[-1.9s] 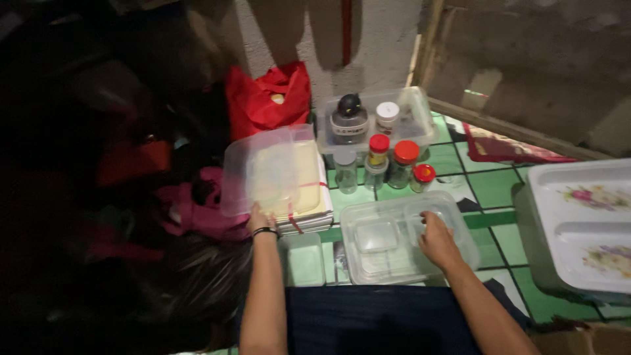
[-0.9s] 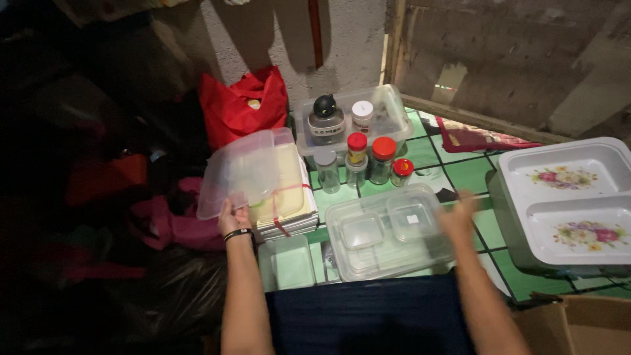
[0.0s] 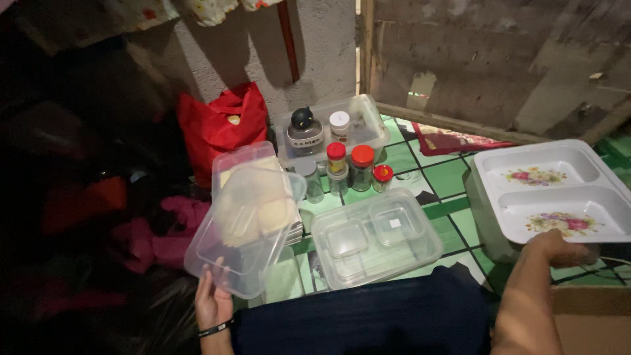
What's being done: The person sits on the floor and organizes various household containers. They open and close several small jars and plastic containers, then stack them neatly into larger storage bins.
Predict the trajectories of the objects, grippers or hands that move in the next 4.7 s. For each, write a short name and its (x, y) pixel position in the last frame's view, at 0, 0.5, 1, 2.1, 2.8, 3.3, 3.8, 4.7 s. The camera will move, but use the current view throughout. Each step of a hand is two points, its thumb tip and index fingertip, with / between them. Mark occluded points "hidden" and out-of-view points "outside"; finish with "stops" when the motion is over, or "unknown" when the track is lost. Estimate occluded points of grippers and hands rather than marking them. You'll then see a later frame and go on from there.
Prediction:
large clear tray lid: (245, 227) (291, 223) (307, 291) (263, 338) (271, 328) (294, 277) (368, 241) (368, 235)
white floral divided tray: (550, 194) (511, 171) (326, 286) (268, 342) (273, 331) (295, 281) (369, 243) (368, 237)
clear square container with white sticker: (394, 223) (394, 223) (394, 223) (394, 223) (392, 225) (396, 200) (407, 205) (391, 220)
small clear food container: (347, 241) (347, 241) (347, 241) (347, 241) (347, 241) (371, 201) (379, 210) (347, 245)
left hand: (207, 273)/(209, 261) (223, 254)/(226, 232) (226, 289)/(231, 267) (203, 346)/(191, 331) outside (244, 301)/(248, 290) (333, 245)/(321, 240) (348, 254)/(329, 232)
right hand: (567, 228)/(592, 237) (535, 229)/(573, 219) (399, 278)/(398, 257) (335, 314)/(337, 292) (382, 262)/(366, 236) (400, 207)/(403, 203) (412, 220)/(413, 217) (389, 248)/(371, 222)

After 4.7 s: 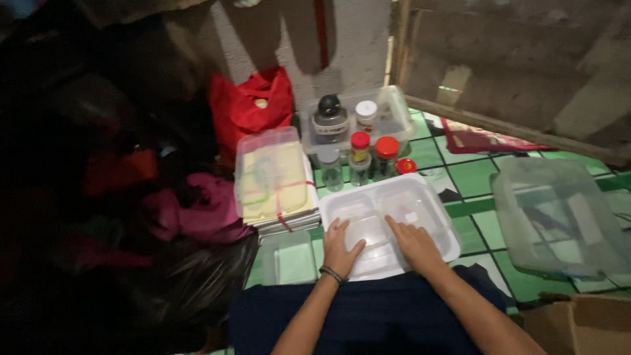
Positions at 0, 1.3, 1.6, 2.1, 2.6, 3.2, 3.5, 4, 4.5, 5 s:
small clear food container: (364, 232) (357, 230) (357, 230) (357, 230) (357, 230) (353, 232) (354, 234) (354, 233) (360, 232) (357, 243)
small green-rimmed lid: (256, 192) (259, 189) (255, 189) (306, 234) (351, 235) (355, 230) (359, 232) (360, 232) (365, 231) (362, 242)
left hand: (362, 243)/(345, 220) (258, 207)/(256, 205) (257, 204)/(255, 200) (274, 228)/(277, 228) (322, 232)/(321, 230) (328, 230)/(325, 229) (332, 233)/(328, 232) (335, 233)/(330, 231) (341, 235)/(337, 233) (344, 245)/(336, 238)
right hand: (405, 242)/(389, 214) (416, 228)/(412, 210) (417, 227)/(414, 211) (387, 240)/(384, 233) (373, 243)/(379, 231) (373, 254)/(392, 232) (373, 251)/(389, 232) (375, 250)/(384, 228) (376, 251)/(393, 228) (378, 244)/(382, 236)

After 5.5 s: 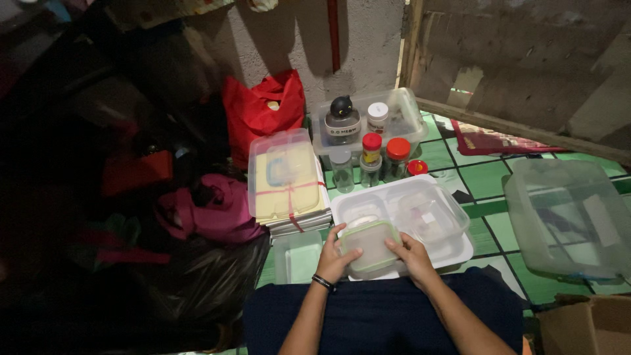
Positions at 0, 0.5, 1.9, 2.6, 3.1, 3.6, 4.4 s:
right hand: (388, 242)/(385, 238) (382, 244)/(383, 233) (385, 245)/(391, 231) (392, 240)/(392, 228) (398, 237)/(391, 229) (386, 245)/(387, 223) (385, 243)/(395, 220)

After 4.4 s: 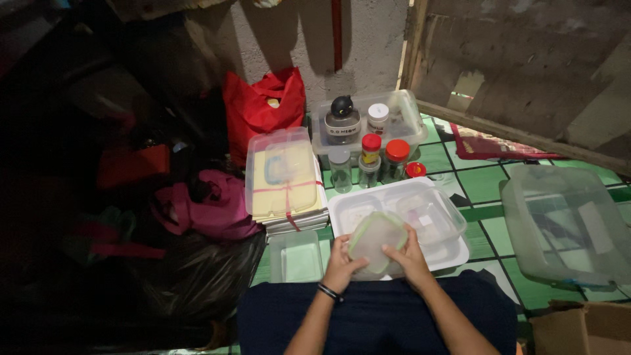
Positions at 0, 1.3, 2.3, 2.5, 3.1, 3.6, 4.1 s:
clear square container with white sticker: (430, 217) (431, 217) (432, 198) stops
small clear food container: (377, 245) (373, 230) stops
small green-rimmed lid: (378, 243) (373, 226) stops
left hand: (367, 259)/(354, 234) (361, 224)/(346, 213) (297, 189)/(296, 170) (293, 181)/(289, 158) (305, 213)/(308, 190) (277, 248)/(284, 232) (308, 196)/(305, 186)
right hand: (385, 246)/(396, 223) (466, 222)/(468, 215) (465, 214)/(468, 205) (461, 215)/(466, 205) (459, 221)/(464, 209) (459, 222)/(465, 211) (454, 224)/(458, 212)

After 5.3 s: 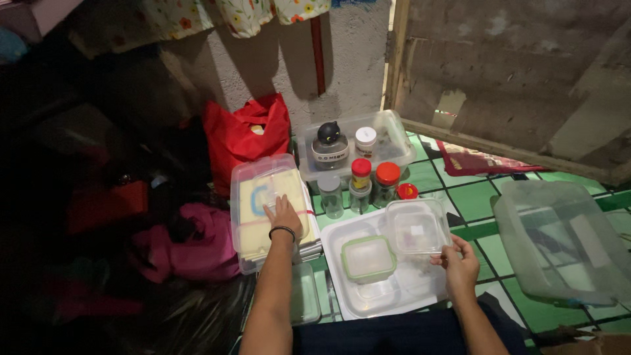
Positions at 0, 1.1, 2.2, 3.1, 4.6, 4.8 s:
clear square container with white sticker: (418, 228) (414, 222) (378, 264) (367, 294) (374, 325) (374, 324)
clear square lid: (285, 193) (286, 189) (340, 250) (365, 284) (373, 319) (374, 318)
left hand: (292, 218)/(286, 201) (305, 209)/(299, 190) (317, 251)/(301, 233) (337, 270)/(328, 251) (347, 281)/(353, 291) (349, 282)/(356, 282)
right hand: (444, 247)/(449, 236) (443, 243)/(446, 232) (416, 274)/(420, 256) (400, 265)/(385, 278) (396, 275)/(389, 284) (402, 274)/(389, 280)

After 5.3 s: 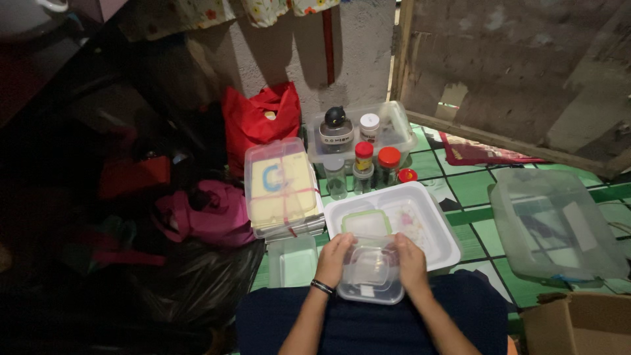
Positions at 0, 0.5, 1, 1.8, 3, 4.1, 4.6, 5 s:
clear square container with white sticker: (371, 271) (377, 243) (379, 259) (430, 217) (392, 236) stops
small clear food container: (367, 228) hidden hidden (370, 231) (389, 223) stops
small green-rimmed lid: (367, 225) (367, 225) (367, 225) (370, 229) (389, 219) stops
clear square lid: (371, 267) (377, 240) (379, 256) (431, 214) (391, 233) stops
large translucent storage bin: (556, 224) (556, 224) (556, 224) (556, 224) (543, 219) (511, 161) (505, 160) (478, 138)
clear bin lid with blue handle: (281, 184) (281, 184) (281, 184) (281, 184) (281, 183) (280, 184) (280, 182) (264, 181)
left hand: (349, 237)/(355, 241) (339, 230)/(345, 221) (347, 228)/(347, 225) (367, 254)/(353, 211) (304, 220)/(280, 223) (269, 257)/(259, 246) (279, 223)/(279, 218) (264, 216)/(260, 206)
right hand: (401, 236)/(388, 238) (418, 223)/(403, 228) (408, 224)/(391, 232) (464, 214)/(454, 219) (552, 247)/(541, 251) (543, 209)/(535, 202) (527, 220)/(525, 216) (500, 217)/(499, 212)

